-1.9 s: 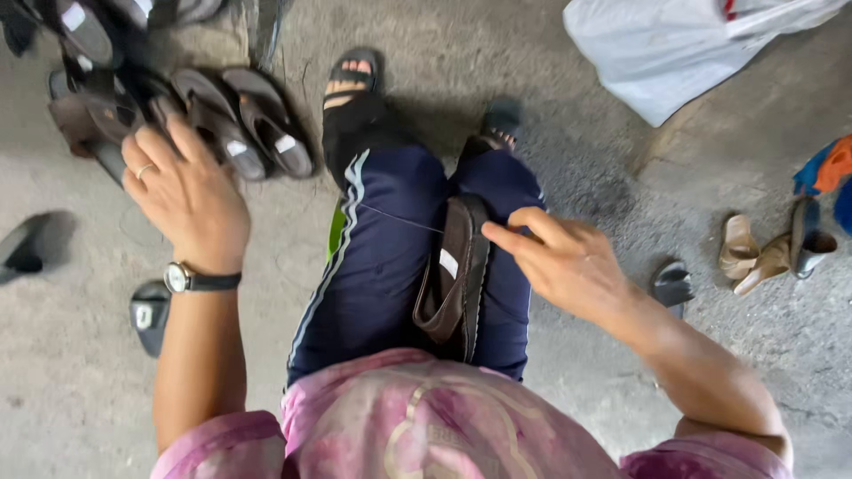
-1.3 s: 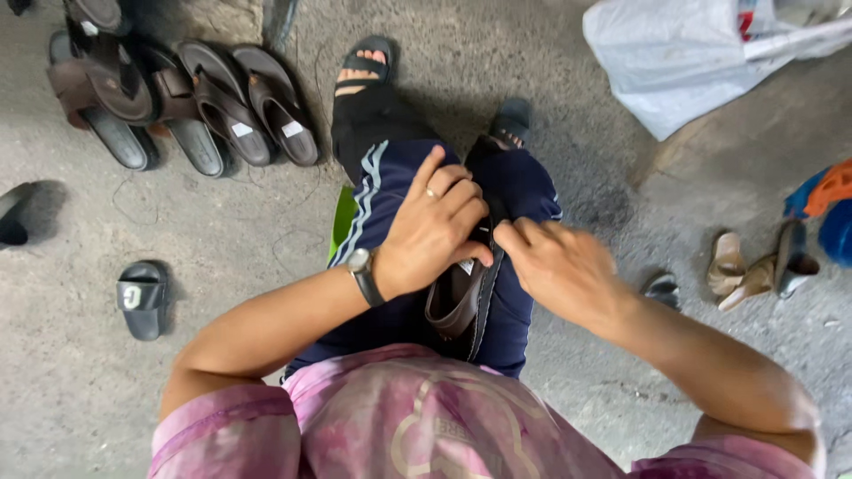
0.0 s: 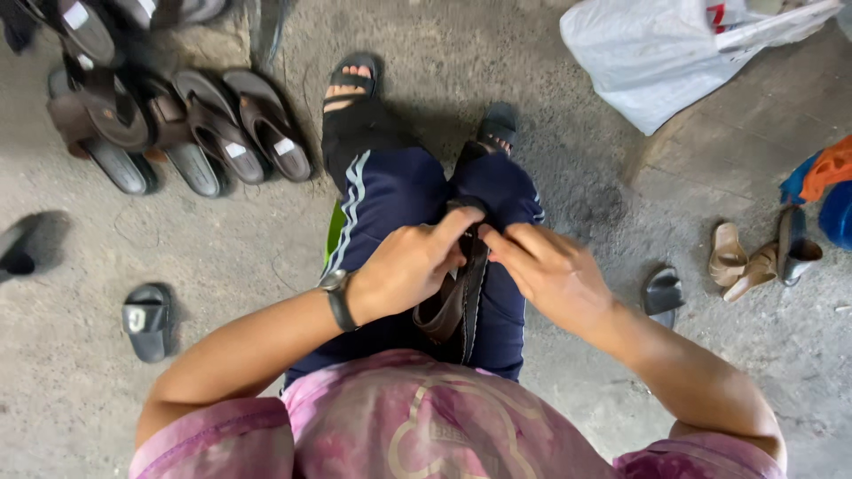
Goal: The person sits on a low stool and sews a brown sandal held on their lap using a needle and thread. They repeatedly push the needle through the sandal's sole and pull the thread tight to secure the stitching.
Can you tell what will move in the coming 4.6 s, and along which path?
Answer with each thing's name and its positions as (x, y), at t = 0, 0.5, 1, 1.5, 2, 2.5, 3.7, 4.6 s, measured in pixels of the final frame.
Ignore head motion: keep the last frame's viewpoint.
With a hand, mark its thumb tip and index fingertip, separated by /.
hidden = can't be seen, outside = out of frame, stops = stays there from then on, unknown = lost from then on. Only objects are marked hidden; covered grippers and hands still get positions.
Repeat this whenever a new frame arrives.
brown sandal with black sole: (455, 290) (455, 300) (451, 287) (453, 300) (453, 300) (453, 300) (448, 347) (477, 275)
sewing awl needle: (478, 237) (500, 253) (518, 266) (491, 264) (490, 281) (489, 298) hidden (487, 306)
dark thread: (391, 225) (434, 242) (478, 260) (457, 250) (511, 242) hidden hidden (356, 251)
left hand: (462, 258)/(476, 214) (478, 268)/(477, 212) (430, 275)/(446, 215) (456, 277)/(463, 210) (263, 159)/(257, 157) (436, 253)/(446, 267) (470, 349)/(466, 257) (479, 315)/(465, 304)
right hand: (495, 254)/(484, 236) (522, 278)/(506, 253) (490, 275)/(495, 256) (466, 261)/(467, 263) (846, 196)/(850, 154) (497, 272)/(466, 268) (497, 313)/(484, 301) (489, 318)/(493, 300)

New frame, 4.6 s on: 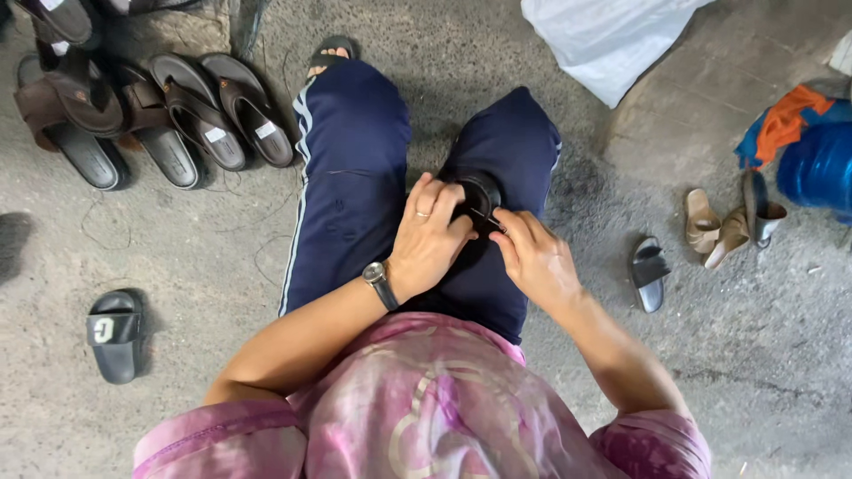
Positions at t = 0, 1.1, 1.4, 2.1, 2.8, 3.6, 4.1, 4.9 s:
brown sandal with black sole: (474, 200) (470, 197) (462, 200) (459, 207) (459, 207) (476, 200) (457, 195) (468, 200)
sewing awl needle: (489, 220) (500, 239) hidden hidden (506, 232) (482, 204) (486, 219) (505, 235)
dark thread: (349, 173) (364, 179) (349, 180) (509, 227) (494, 230) (356, 176) (356, 202) (360, 204)
left hand: (481, 232)/(465, 221) (470, 228)/(480, 189) (454, 251)/(463, 191) (405, 186)/(418, 157) (416, 182)/(423, 192) (480, 230)/(479, 178) (464, 234)/(470, 237) (474, 232)/(475, 180)
right hand: (491, 232)/(494, 212) (505, 257)/(502, 234) (489, 243)/(475, 238) (585, 237)/(583, 205) (501, 236)/(507, 213) (497, 216)/(488, 205) (485, 227)/(488, 213) (500, 251)/(498, 227)

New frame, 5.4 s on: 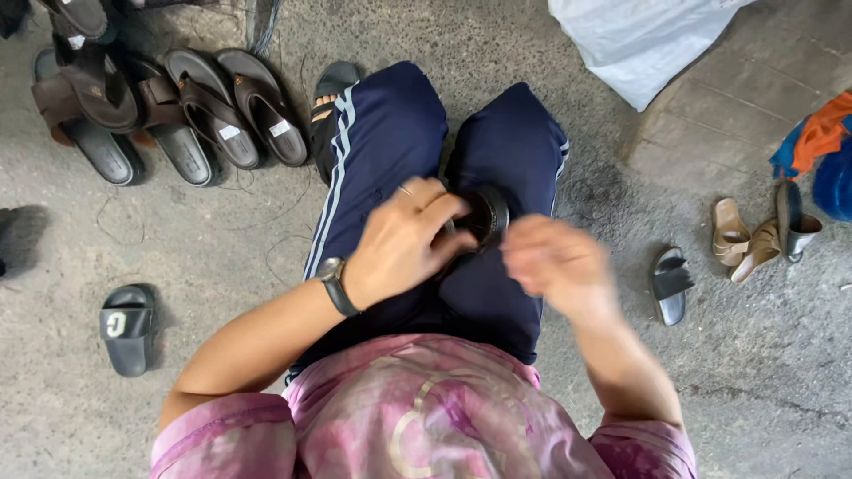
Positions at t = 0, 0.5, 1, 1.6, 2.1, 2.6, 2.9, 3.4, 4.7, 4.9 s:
brown sandal with black sole: (481, 218) (475, 204) (475, 204) (488, 208) (482, 198) (496, 207) (494, 210) (476, 218) (472, 217) (484, 215)
sewing awl needle: (527, 245) (526, 238) (527, 229) (503, 222) (506, 223) (512, 233) (516, 239) (523, 250) (509, 223) (507, 221)
dark thread: hidden hidden hidden hidden (379, 203) (380, 202) (388, 203) hidden (416, 202) (384, 189)
left hand: (465, 232)/(468, 211) (465, 214)/(446, 217) (487, 238)/(501, 224) (487, 239)/(486, 208) (495, 246)/(480, 242) (502, 239)/(505, 203) (500, 235)/(510, 203) (471, 229)/(466, 207) (265, 118)/(244, 69) (470, 228)/(473, 198)
right hand: (540, 259)/(546, 263) (513, 253)/(515, 213) (514, 236)/(499, 209) (539, 234)/(512, 218) (514, 231)/(510, 219) (533, 246)/(513, 224) (555, 264)/(540, 236) (517, 256)/(521, 258) (539, 226)/(509, 217) (543, 232)/(512, 216)

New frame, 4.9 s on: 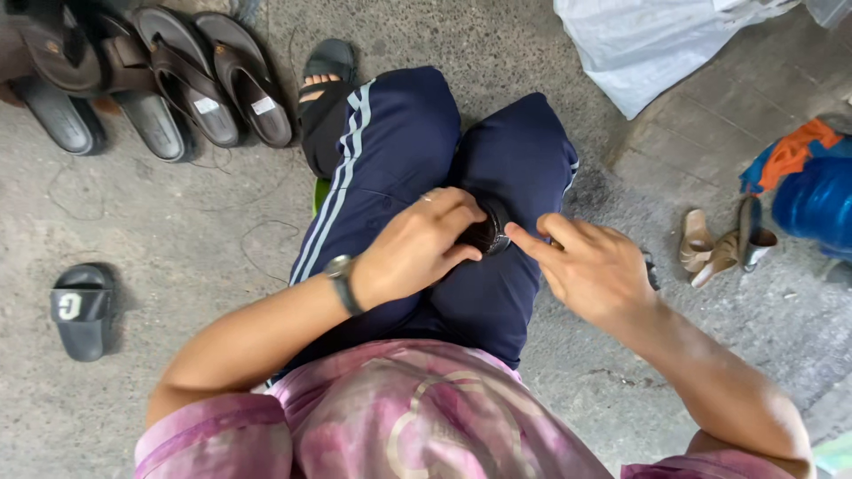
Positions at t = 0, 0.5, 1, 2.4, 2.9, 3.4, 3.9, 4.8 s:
brown sandal with black sole: (486, 230) (491, 225) (490, 235) (474, 238) (474, 238) (474, 238) (489, 230) (488, 262)
sewing awl needle: (507, 237) (500, 241) hidden (547, 254) (511, 242) (504, 235) (501, 234) (510, 290)
dark thread: (383, 196) (375, 218) (380, 216) hidden hidden (421, 212) (379, 196) (393, 215)
left hand: (470, 242)/(476, 213) (493, 268)/(476, 247) (505, 264)/(515, 219) (445, 236)/(453, 178) (485, 204)/(492, 199) (368, 165)/(363, 138) (496, 258)/(491, 221) (502, 329)/(490, 325)
right hand: (543, 251)/(513, 231) (516, 250)/(510, 238) (539, 258)/(512, 237) (533, 254)/(533, 217) (511, 225)/(490, 214) (536, 244)/(507, 233) (526, 246)/(512, 238) (516, 306)/(511, 283)

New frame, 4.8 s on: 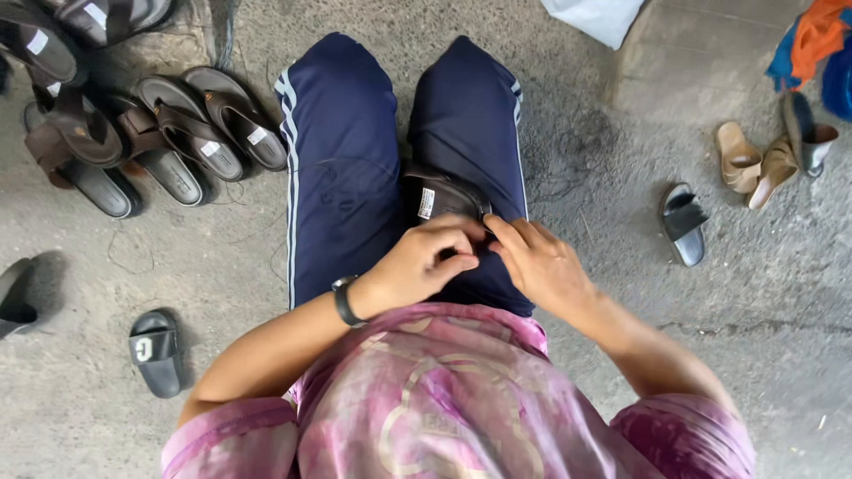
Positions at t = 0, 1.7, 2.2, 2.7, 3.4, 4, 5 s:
brown sandal with black sole: (449, 200) (441, 222) (441, 222) (441, 222) (457, 213) (444, 209) (441, 220)
sewing awl needle: (489, 229) hidden (485, 254) (498, 235) (478, 230) (470, 232) hidden
dark thread: (353, 180) (385, 193) hidden hidden (347, 201) (345, 194) hidden
left hand: (480, 261)/(468, 261) (290, 136)/(276, 136) (445, 203)/(453, 218) (228, 151)/(227, 133) (466, 245)/(464, 214) (464, 255)/(443, 253) (436, 264)/(453, 209)
right hand: (499, 243)/(488, 221) (793, 240)/(774, 249) (490, 229)/(466, 226) (519, 243)/(512, 231) (518, 244)/(489, 232) (495, 242)/(486, 239) (470, 259)/(457, 257)

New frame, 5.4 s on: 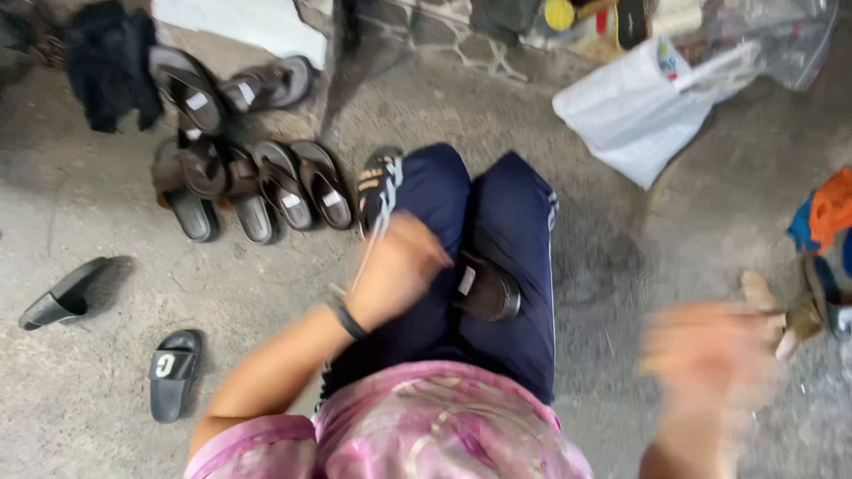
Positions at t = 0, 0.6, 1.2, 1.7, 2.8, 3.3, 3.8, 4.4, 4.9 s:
brown sandal with black sole: (486, 289) (486, 289) (486, 289) (495, 279) (495, 269) (486, 276) stops
sewing awl needle: hidden (516, 318) (515, 298) (518, 304) (546, 309) (514, 310) (516, 314) (518, 318) (522, 301)
dark thread: hidden hidden (441, 276) (412, 260) (411, 251) (427, 257) (442, 263) (438, 282) (435, 294)
left hand: (436, 249)/(441, 261) (491, 271)/(498, 285) (339, 217)/(336, 184) (503, 312)/(503, 282) (509, 311)/(515, 279) (497, 329)/(504, 273) (422, 234)/(405, 250) (488, 257)/(491, 280) (374, 251)/(364, 248)
right hand: (754, 317)/(754, 313) (523, 296)/(504, 290) (539, 307)/(519, 298) (552, 319)/(521, 300) (561, 334)/(544, 305) (505, 318)/(496, 311) (740, 280)/(739, 281) (517, 297)/(505, 302) (530, 305)/(523, 285)

